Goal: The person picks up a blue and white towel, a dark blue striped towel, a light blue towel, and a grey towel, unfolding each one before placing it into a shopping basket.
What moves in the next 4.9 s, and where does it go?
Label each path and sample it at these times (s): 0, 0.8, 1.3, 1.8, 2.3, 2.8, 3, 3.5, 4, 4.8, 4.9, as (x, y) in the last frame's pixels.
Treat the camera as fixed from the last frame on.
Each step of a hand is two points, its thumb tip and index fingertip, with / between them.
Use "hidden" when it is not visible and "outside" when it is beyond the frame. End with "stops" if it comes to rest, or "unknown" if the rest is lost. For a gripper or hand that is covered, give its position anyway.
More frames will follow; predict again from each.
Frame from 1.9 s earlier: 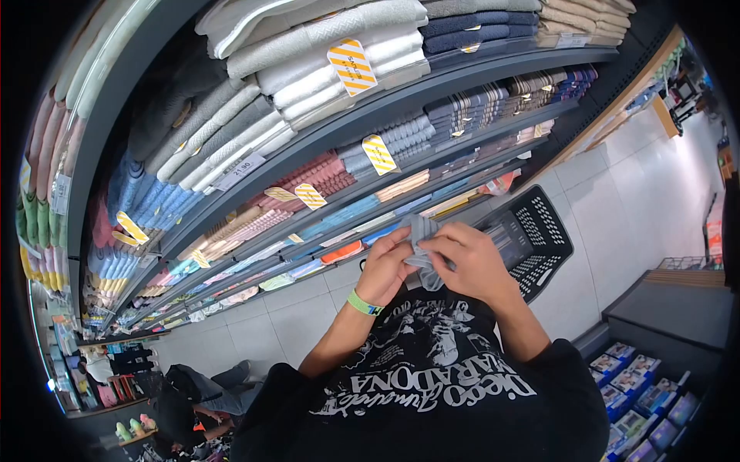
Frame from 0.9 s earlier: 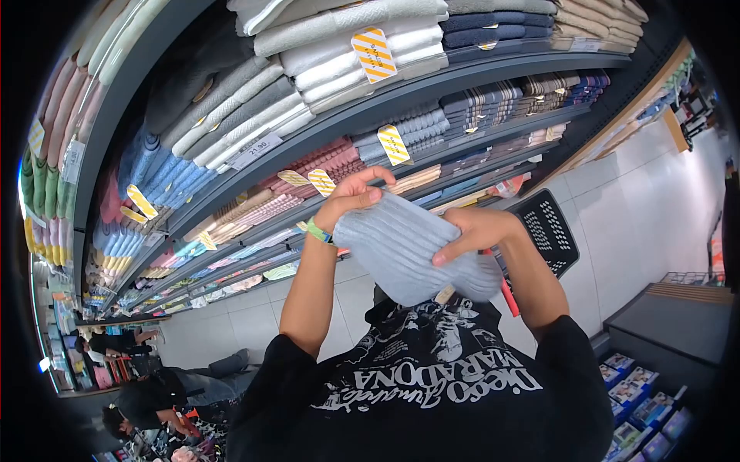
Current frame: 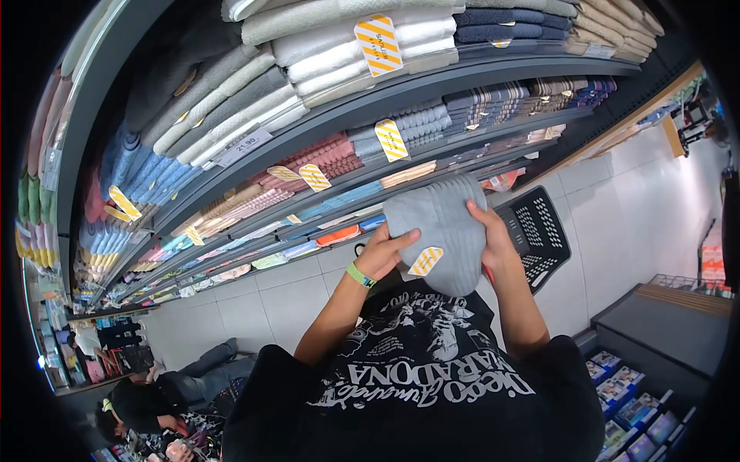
grey ribbed towel: (437, 231) (423, 253) (437, 242) (460, 249) (476, 243) (477, 230) (495, 224) (518, 234) (523, 249) (497, 241) (498, 240)
left hand: (417, 232)/(419, 212) (391, 273)/(397, 252) (394, 221)/(415, 216) (415, 222)/(442, 231) (457, 206)/(483, 222) (458, 211)/(486, 225) (483, 210)/(502, 219) (508, 210)/(527, 226) (527, 224)/(520, 232) (491, 233)/(488, 224) (491, 232)/(489, 224)
right hand: (469, 202)/(457, 199) (453, 259)/(456, 241) (471, 205)/(467, 207) (495, 243)/(489, 237) (506, 254)/(518, 249) (448, 257)/(471, 230) (489, 254)/(498, 231) (523, 262)/(545, 258) (529, 262)/(527, 259) (498, 255)/(499, 259) (502, 254)/(504, 260)

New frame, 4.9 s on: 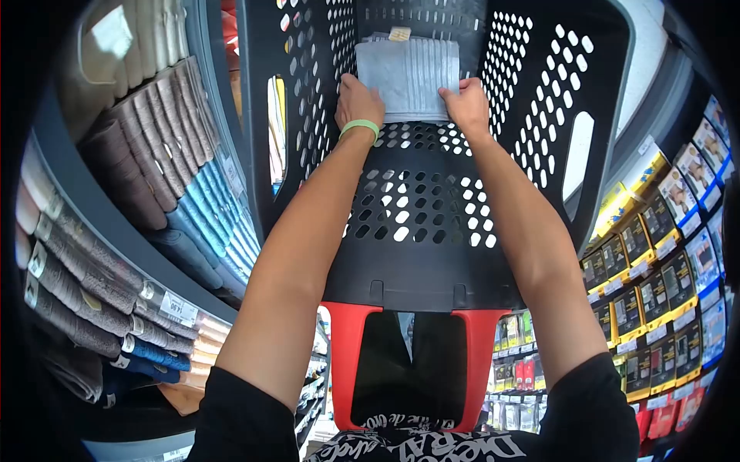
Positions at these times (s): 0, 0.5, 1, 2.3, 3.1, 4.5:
grey ribbed towel: (407, 80) (407, 78) (407, 63) (431, 92) (433, 85) (415, 40)
left hand: (375, 93)/(354, 83) (390, 110)/(378, 98) (378, 126)/(369, 106) (404, 96)/(383, 60) (415, 83)/(389, 58) (383, 42)/(347, 28)
right hand: (444, 90)/(460, 87) (440, 100)/(444, 89) (434, 107)/(432, 91) (439, 103)/(439, 79) (446, 92)/(448, 71) (430, 38)/(467, 29)

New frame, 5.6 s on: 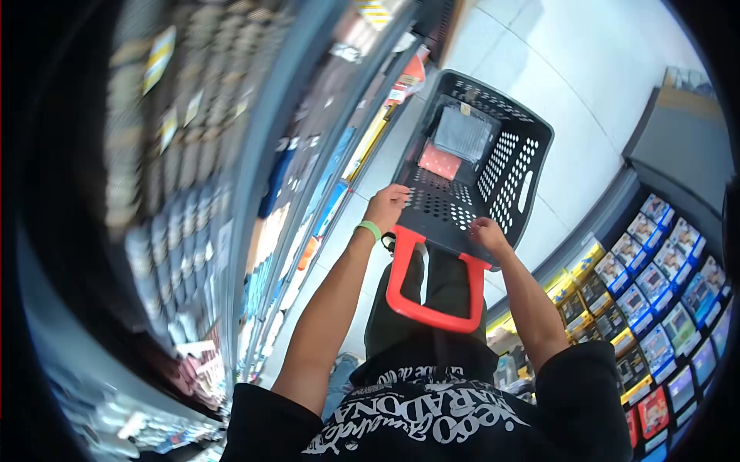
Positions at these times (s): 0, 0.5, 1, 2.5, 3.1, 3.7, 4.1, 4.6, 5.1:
left hand: (399, 199)/(407, 192) (339, 311)/(343, 309) (352, 352)/(357, 350) (301, 341)/(302, 334) (320, 342)/(322, 338) (284, 353)/(286, 347) (255, 389)/(254, 385) stops
right hand: (472, 226)/(469, 227) (442, 289)/(442, 293) (410, 309)/(419, 300) (386, 349)/(386, 343) (378, 358)/(381, 347) (289, 385)/(291, 379) (191, 391)/(193, 379) (182, 382)/(186, 375) (180, 364)/(178, 348)

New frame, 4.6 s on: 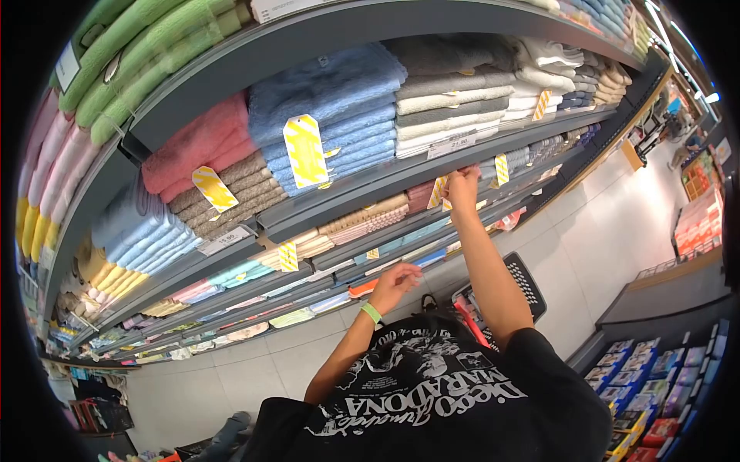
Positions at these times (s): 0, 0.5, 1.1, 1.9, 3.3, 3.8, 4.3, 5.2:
grey ribbed towel: (501, 162) (504, 160) (515, 157) (510, 157) (514, 155) (514, 158) (513, 157) (506, 160)
left hand: (413, 277)/(418, 270) (435, 263)/(440, 257) (500, 180)/(496, 167) (494, 175)/(493, 167) (496, 176)/(499, 170) (482, 212)/(483, 204) (467, 233)/(470, 223) (415, 267)/(419, 260)
right hand: (449, 165)/(453, 169) (506, 159)/(505, 157) (508, 136)/(502, 144) (507, 184)/(505, 184) (511, 164)/(506, 166) (528, 151)/(529, 159) (513, 152)/(514, 164) (467, 267)/(460, 263)

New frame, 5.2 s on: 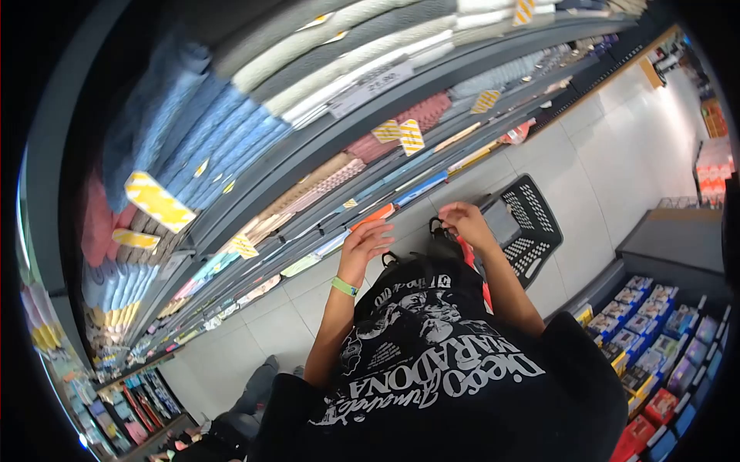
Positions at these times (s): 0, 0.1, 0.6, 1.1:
beige ribbed towel: (303, 185) (303, 185) (303, 185) (290, 195)
left hand: (377, 233)/(384, 220) (374, 228)/(381, 214) (315, 219)/(309, 194) (282, 227)/(283, 203)
right hand: (449, 218)/(441, 212) (433, 213)/(426, 209) (331, 193)/(327, 188) (298, 176)/(298, 176)

